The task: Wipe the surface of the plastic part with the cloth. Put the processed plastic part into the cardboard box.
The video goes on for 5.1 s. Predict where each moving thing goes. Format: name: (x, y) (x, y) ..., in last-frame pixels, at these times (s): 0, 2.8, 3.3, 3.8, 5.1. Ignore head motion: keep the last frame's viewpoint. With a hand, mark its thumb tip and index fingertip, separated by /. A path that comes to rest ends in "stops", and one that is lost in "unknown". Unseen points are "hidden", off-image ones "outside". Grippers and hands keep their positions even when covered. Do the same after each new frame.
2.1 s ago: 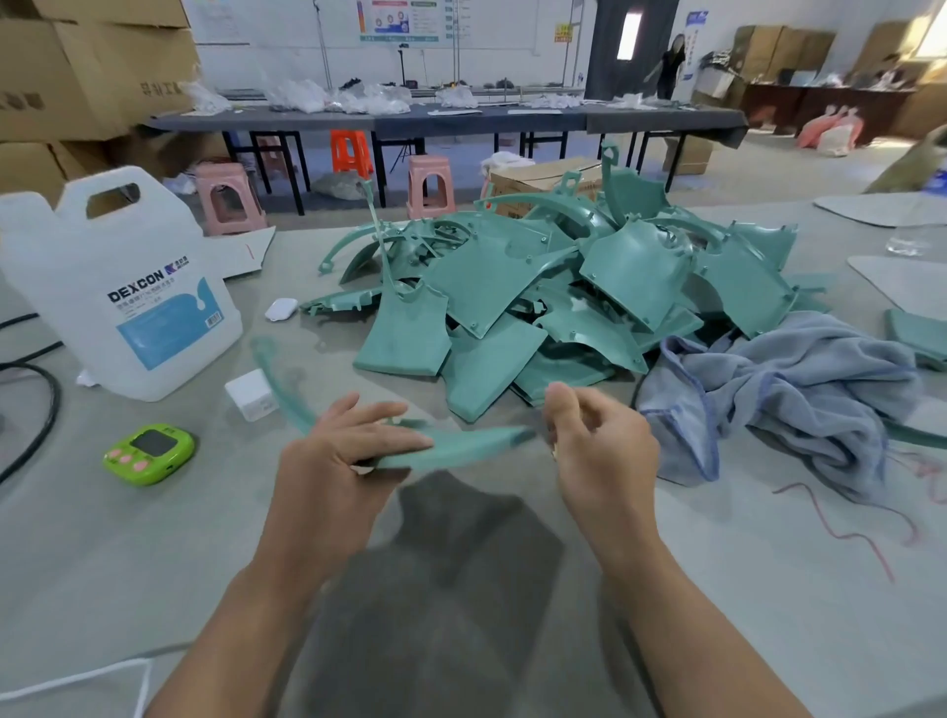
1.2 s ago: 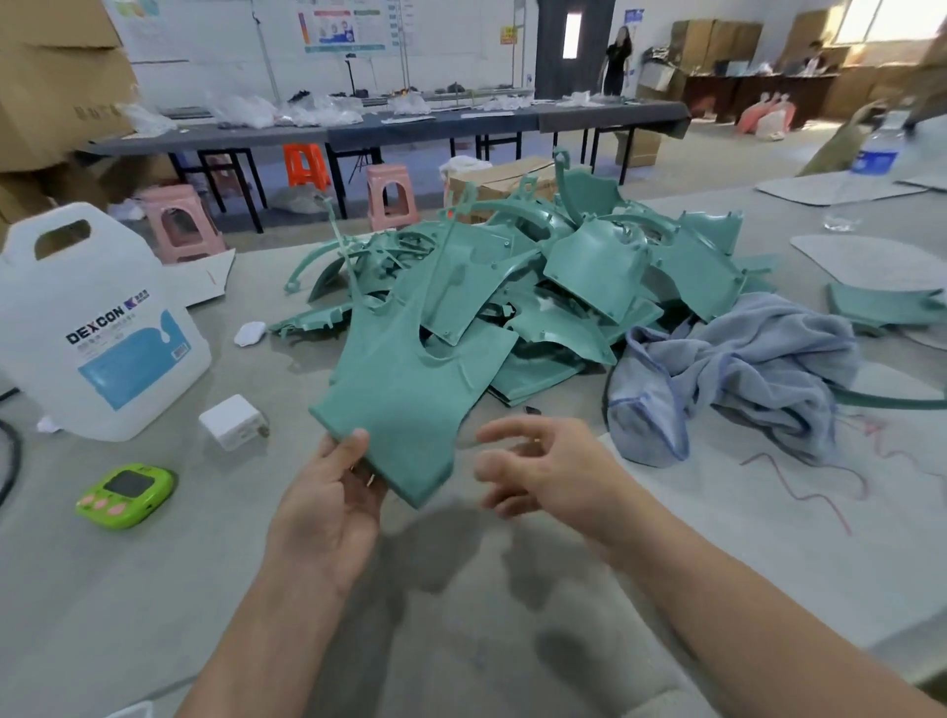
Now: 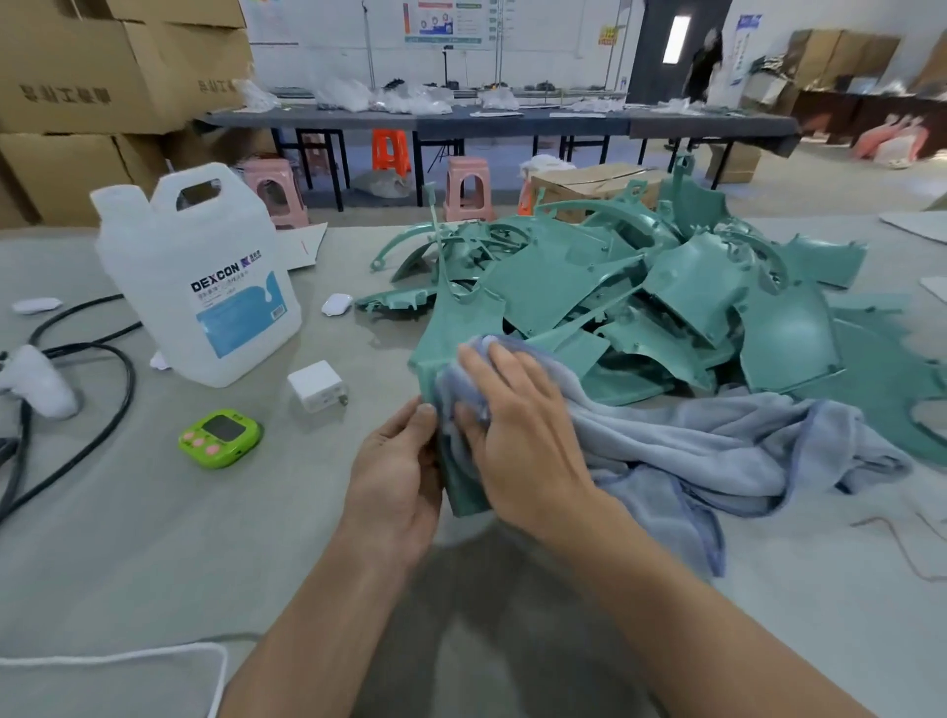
green plastic part with curved arm: (451, 429) (414, 459) (462, 443) (471, 472) hidden
blue-grey cloth: (681, 444) (657, 446) (692, 456) (730, 420) (730, 420)
left hand: (437, 406)/(462, 393) (437, 407)/(466, 394) (420, 419)/(444, 401) (436, 387)/(442, 417) outside
right hand: (462, 398)/(469, 345) (438, 369)/(438, 337) (600, 380)/(592, 348) (491, 448)/(470, 436) unknown

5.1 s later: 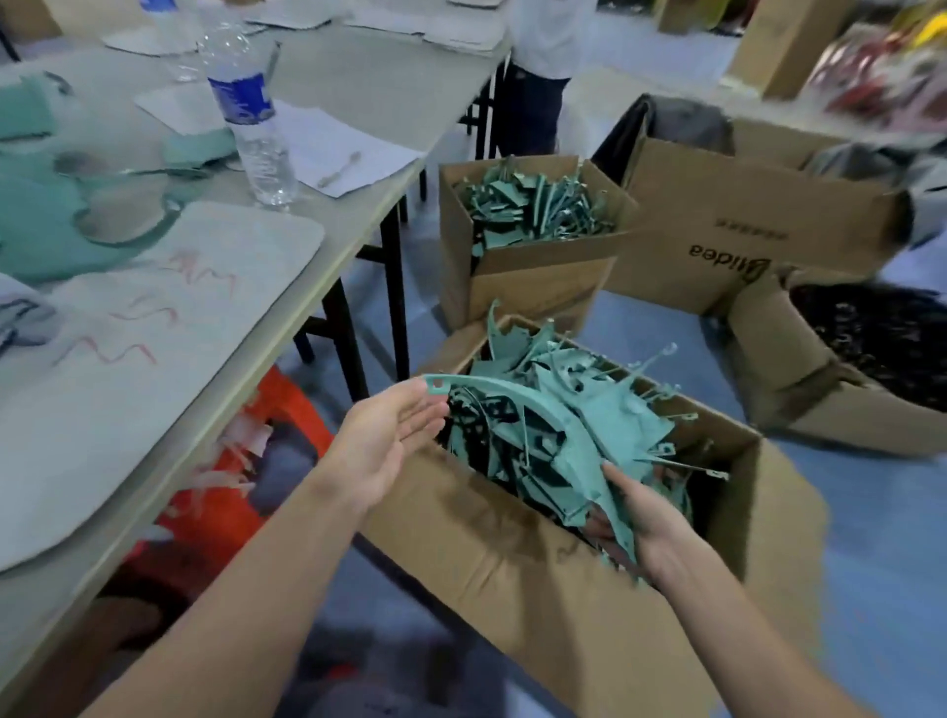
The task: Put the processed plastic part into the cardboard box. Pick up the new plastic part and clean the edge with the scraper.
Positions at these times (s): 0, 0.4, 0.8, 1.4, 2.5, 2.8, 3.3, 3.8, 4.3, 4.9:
green plastic part with curved arm: (570, 452) (566, 426) (566, 426) hidden hidden hidden hidden hidden hidden hidden
blue-grey cloth: (21, 314) (21, 314) (21, 314) (21, 314) (21, 314) (21, 314) outside outside outside outside
left hand: (423, 388)/(434, 387) (458, 393)/(465, 376) (420, 383)/(423, 373) outside outside outside outside unknown
right hand: (594, 466)/(582, 484) (572, 449)/(547, 473) (445, 420)/(420, 431) outside outside outside outside outside outside outside

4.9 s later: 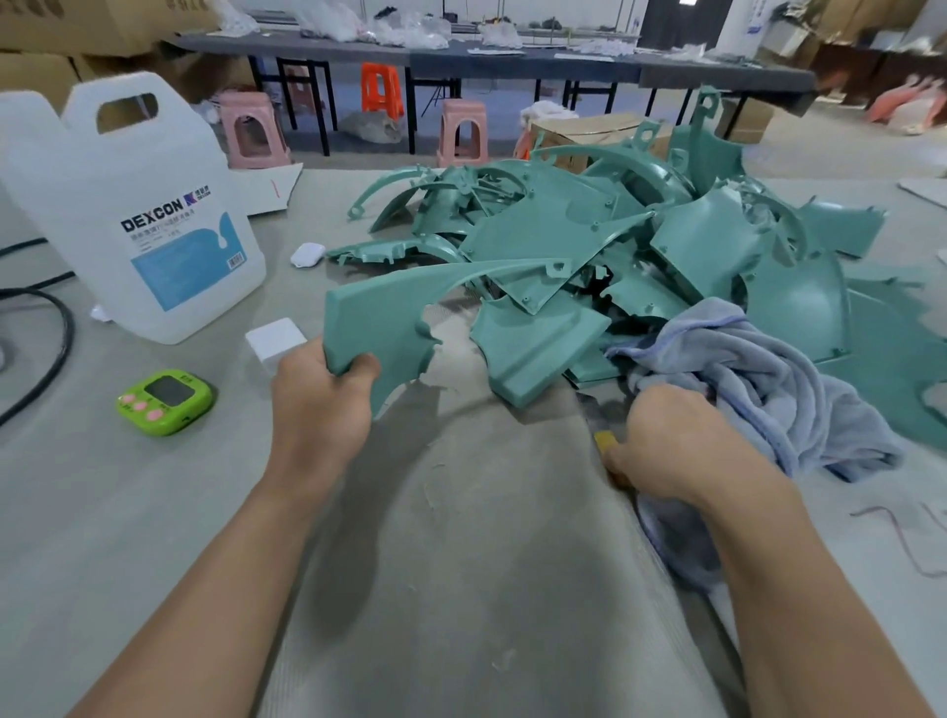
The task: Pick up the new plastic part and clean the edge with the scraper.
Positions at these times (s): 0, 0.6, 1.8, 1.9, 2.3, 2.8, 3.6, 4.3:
green plastic part with curved arm: (382, 323) (378, 298) (435, 341) (431, 345) (430, 344) (435, 339) (423, 333) (412, 326)
yellow-handled scraper: (605, 440) (647, 383) (521, 337) (512, 348) (517, 352) (546, 328) (550, 314) (518, 325)
left hand: (364, 358)/(367, 343) (358, 343)/(349, 378) (370, 394)/(404, 316) (364, 397)/(400, 311) (366, 395)/(401, 314) (364, 397)/(401, 314) (348, 388)/(394, 307) (351, 379)/(399, 305)
right hand: (612, 428)/(652, 445) (666, 378)/(682, 415) (541, 345)/(527, 357) (534, 355)/(523, 370) (542, 362)/(541, 390) (567, 339)/(558, 359) (574, 323)/(560, 348) (547, 335)/(531, 351)

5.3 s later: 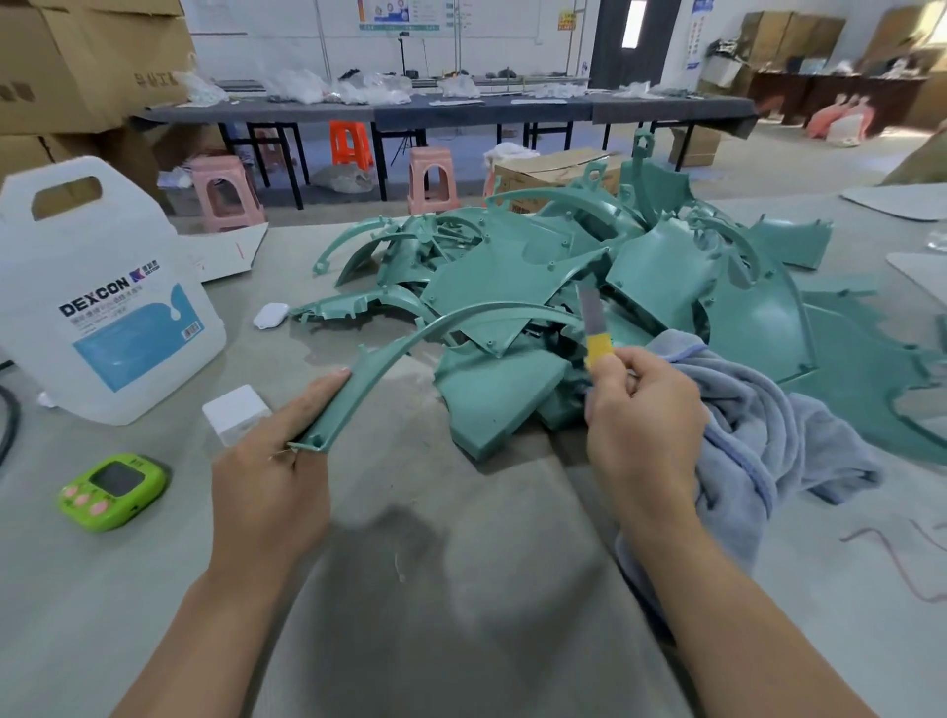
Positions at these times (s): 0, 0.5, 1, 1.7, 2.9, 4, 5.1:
green plastic part with curved arm: (355, 388) (347, 390) (326, 392) (383, 442) (379, 453) (383, 426) (392, 411)
yellow-handled scraper: (596, 338) (569, 335) (585, 336) (489, 395) (574, 353) (494, 388) (456, 395)
left hand: (318, 434)/(344, 372) (328, 414)/(339, 365) (334, 424)/(321, 405) (355, 457)/(379, 432) (344, 464)/(369, 442) (357, 445)/(364, 419) (363, 410)/(361, 375)
right hand: (608, 358)/(594, 386) (576, 361)/(558, 388) (589, 368)/(571, 396) (507, 403)/(509, 425) (596, 361)/(591, 384) (512, 399)/(499, 418) (473, 408)/(460, 423)

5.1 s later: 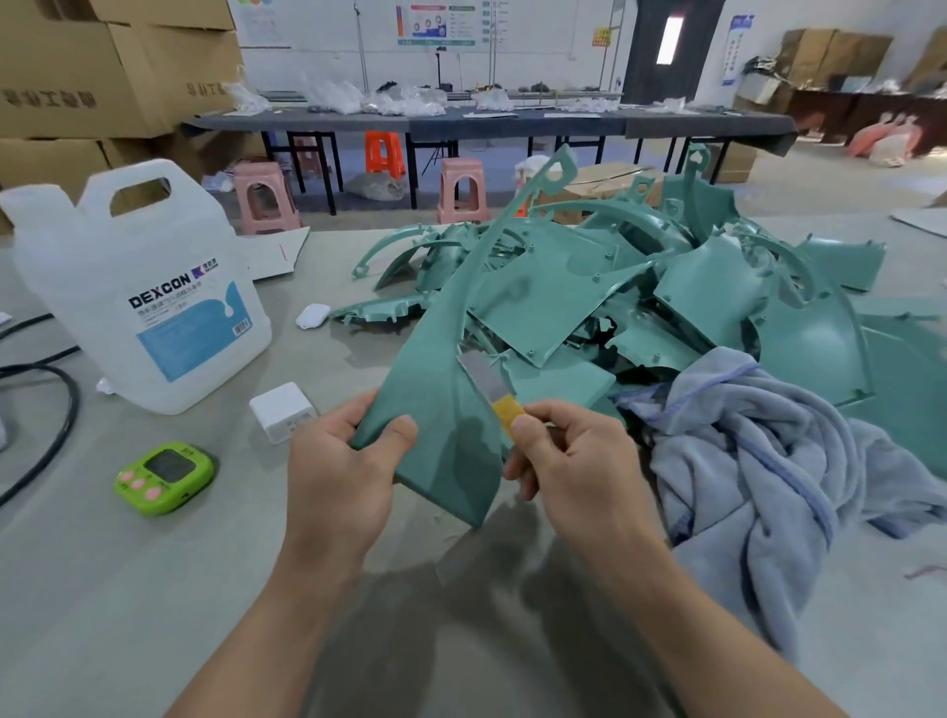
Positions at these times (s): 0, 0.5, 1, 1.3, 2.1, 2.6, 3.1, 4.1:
yellow-handled scraper: (502, 403) (507, 398) (525, 390) (533, 386) (529, 384) (518, 415) (524, 400) (528, 411)
left hand: (410, 412)/(411, 377) (408, 416)/(411, 380) (407, 416)/(410, 378) (407, 416)/(410, 378) (404, 420)/(409, 384) (404, 421)/(404, 384) (398, 419)/(399, 380) (407, 440)/(413, 404)
right hand: (518, 416)/(505, 431) (522, 409)/(515, 432) (538, 399)/(530, 426) (548, 396)/(539, 425) (543, 400)/(527, 423) (528, 429)/(503, 452) (531, 417)/(506, 440) (528, 430)/(514, 455)

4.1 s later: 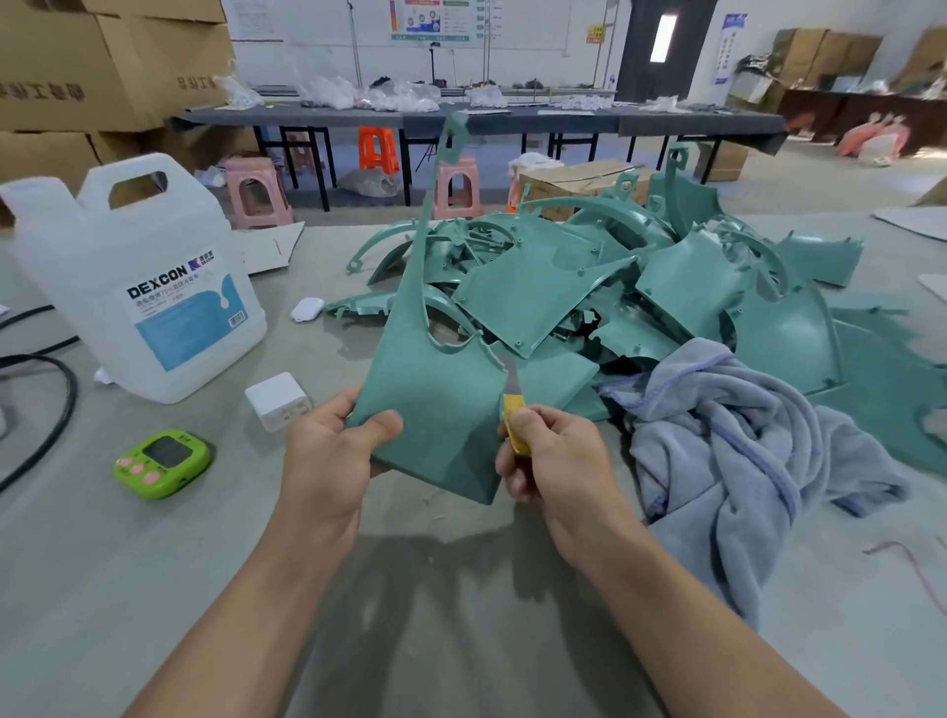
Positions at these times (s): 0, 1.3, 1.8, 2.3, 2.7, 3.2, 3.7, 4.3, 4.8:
green plastic part with curved arm: (434, 407) (428, 429) (419, 430) (409, 432) (389, 417) (390, 419) (368, 404) stops
yellow-handled scraper: (513, 398) (498, 402) (483, 394) (489, 413) (490, 415) (487, 403) (511, 398) (504, 403) (486, 409)
left hand: (398, 426)/(403, 392) (413, 408)/(407, 398) (409, 430)/(407, 389) (390, 428)/(388, 388) (386, 433)/(382, 403) (386, 419)/(381, 411) (381, 425)/(359, 403) (353, 410)/(352, 396) (378, 429)/(361, 401)
right hand: (514, 417)/(500, 440) (501, 409)/(506, 453) (488, 410)/(481, 442) (498, 429)/(498, 461) (498, 430)/(496, 461) (493, 423)/(496, 451) (517, 407)/(524, 443) (509, 415)/(513, 445) (488, 424)/(496, 457)

